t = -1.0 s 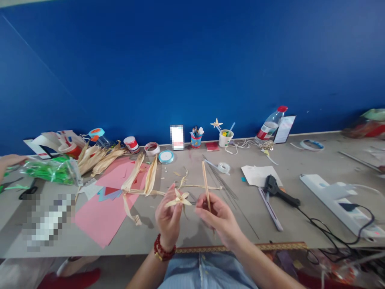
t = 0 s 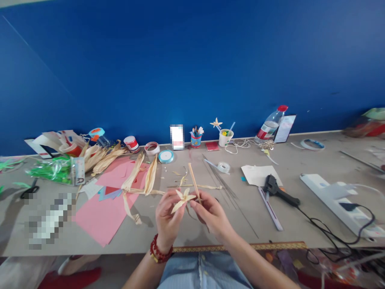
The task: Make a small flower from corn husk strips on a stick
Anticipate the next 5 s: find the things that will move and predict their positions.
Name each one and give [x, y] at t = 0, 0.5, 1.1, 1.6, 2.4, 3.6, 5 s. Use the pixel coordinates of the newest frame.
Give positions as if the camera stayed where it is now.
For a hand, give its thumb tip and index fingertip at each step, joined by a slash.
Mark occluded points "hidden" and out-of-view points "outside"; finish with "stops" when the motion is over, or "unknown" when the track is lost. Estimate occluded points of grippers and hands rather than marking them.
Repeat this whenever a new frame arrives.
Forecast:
corn husk flower: [184, 199] [191, 205] [190, 208] [186, 198] [186, 201] [183, 202] [184, 205]
wooden stick: [199, 197] [197, 207] [199, 211] [201, 199] stops
right hand: [190, 201]/[191, 205] [198, 199]/[197, 221] [198, 198]/[203, 226] [190, 206]/[191, 204] [191, 204]/[194, 208] [190, 208]/[190, 204] [189, 205]/[190, 209]

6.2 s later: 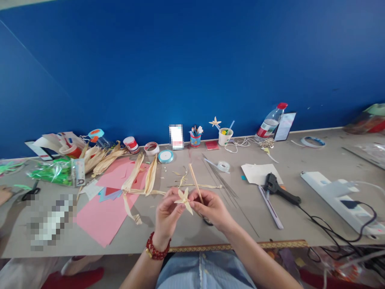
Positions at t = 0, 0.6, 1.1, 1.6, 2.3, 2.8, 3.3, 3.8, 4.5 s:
corn husk flower: [185, 201] [186, 202] [184, 200] [190, 208] [189, 212] [187, 213] [179, 201] [173, 191] [182, 185]
wooden stick: [200, 195] [203, 198] [200, 197] [194, 208] [194, 211] [199, 218] [223, 190] [227, 175] [231, 181]
left hand: [183, 204]/[185, 201] [185, 203]/[186, 203] [179, 201]/[182, 202] [183, 206]/[185, 206] [182, 209]/[185, 208] [179, 210]/[183, 210] [174, 201]/[177, 202] [174, 195]/[173, 195] [183, 190]/[183, 188]
right hand: [189, 203]/[192, 204] [191, 202]/[193, 205] [201, 197]/[195, 206] [197, 209]/[198, 226] [194, 204]/[200, 231] [199, 208]/[209, 234] [221, 186]/[219, 200] [229, 176]/[226, 177] [187, 197]/[187, 199]

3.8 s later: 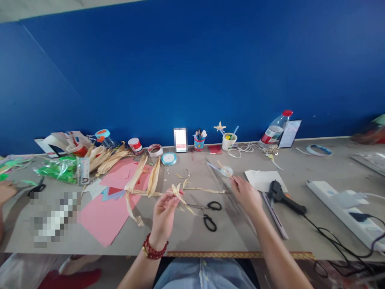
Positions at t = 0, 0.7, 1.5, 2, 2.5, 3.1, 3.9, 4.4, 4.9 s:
corn husk flower: [177, 193] [185, 188] [188, 180] [187, 182] [187, 183] [186, 183] [183, 181] [179, 178] [177, 179]
wooden stick: [230, 180] [234, 187] stops
black-handled scissors: [204, 211] [204, 211] [204, 211] [204, 211] [204, 211] [204, 211] [204, 210] [211, 209] [202, 208]
left hand: [177, 198]/[177, 198] [186, 193]/[187, 192] [190, 185]/[189, 187] [190, 187]/[189, 188] [190, 188]/[188, 189] [189, 188]/[188, 189] [186, 185]/[184, 186] [180, 181]/[178, 182] [179, 181]/[177, 183]
right hand: [232, 181]/[229, 182] [190, 201]/[190, 203] [193, 192]/[193, 194] [193, 193]/[192, 195] [194, 193]/[194, 200] [195, 195]/[195, 198] [213, 217]/[211, 207] [219, 218]/[219, 215] [199, 215]/[207, 216]

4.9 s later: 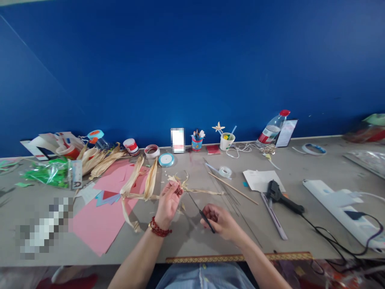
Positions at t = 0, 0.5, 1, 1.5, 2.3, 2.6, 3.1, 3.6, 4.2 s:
corn husk flower: [175, 181] [178, 182] [179, 182] [179, 182] [181, 183] [181, 182] [186, 185] [186, 186] [190, 192]
black-handled scissors: [202, 213] [199, 207] [199, 207] [198, 207] [199, 208] [206, 209] [214, 206] [214, 205] [216, 201]
left hand: [178, 184]/[176, 186] [182, 186]/[181, 189] [183, 186]/[181, 188] [183, 187]/[182, 188] [185, 187]/[183, 189] [184, 186]/[183, 188] [188, 193]/[185, 190] [188, 196]/[184, 190] [193, 197]/[193, 194]
right hand: [198, 220]/[207, 220] [197, 211]/[202, 214] [197, 211]/[204, 215] [197, 209]/[204, 217] [197, 211]/[205, 219] [206, 215]/[213, 219] [219, 216]/[223, 209] [214, 217]/[221, 205] [204, 207]/[201, 206]

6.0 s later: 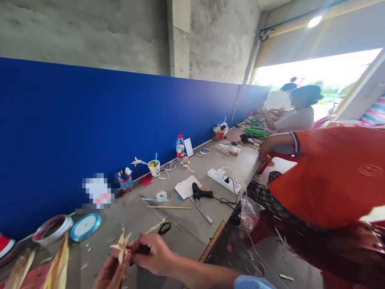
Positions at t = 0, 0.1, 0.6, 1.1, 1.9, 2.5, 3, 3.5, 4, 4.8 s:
corn husk flower: [122, 246] [122, 244] [120, 241] [117, 240] [129, 239] [133, 238] [132, 239] [127, 244] [125, 240] [112, 242]
right hand: [129, 260]/[132, 258] [128, 258]/[131, 258] [124, 253]/[129, 255] [135, 252]/[137, 256] [138, 244]/[135, 243] [135, 243]/[134, 247] [135, 242]/[135, 247] [132, 249]/[132, 252] [132, 248]/[132, 255] [135, 241]/[134, 247]

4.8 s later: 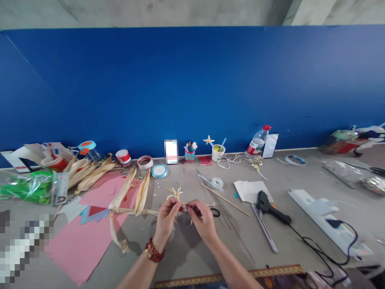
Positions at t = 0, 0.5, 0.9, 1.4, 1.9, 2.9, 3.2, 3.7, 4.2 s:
corn husk flower: [176, 195] [176, 195] [175, 193] [175, 182] [177, 184] [178, 187] [178, 186] [180, 186] [186, 189]
corn husk flower on a wire stem: [209, 140] [208, 140] [218, 131] [180, 173] [190, 162] [183, 169] [181, 168] [182, 169] hidden
left hand: [180, 203]/[180, 205] [181, 204]/[180, 204] [177, 201]/[177, 202] [180, 190]/[180, 191] [184, 192]/[183, 192] [185, 195]/[185, 195] [184, 195]/[185, 195] [184, 194]/[185, 194] [186, 196]/[188, 195]
right hand: [190, 206]/[188, 210] [217, 150]/[216, 149] [218, 143]/[217, 143] [186, 200]/[183, 202] [192, 198]/[191, 203] [189, 202]/[188, 207] [189, 202]/[188, 207] [190, 202]/[189, 207] [190, 195]/[188, 196]

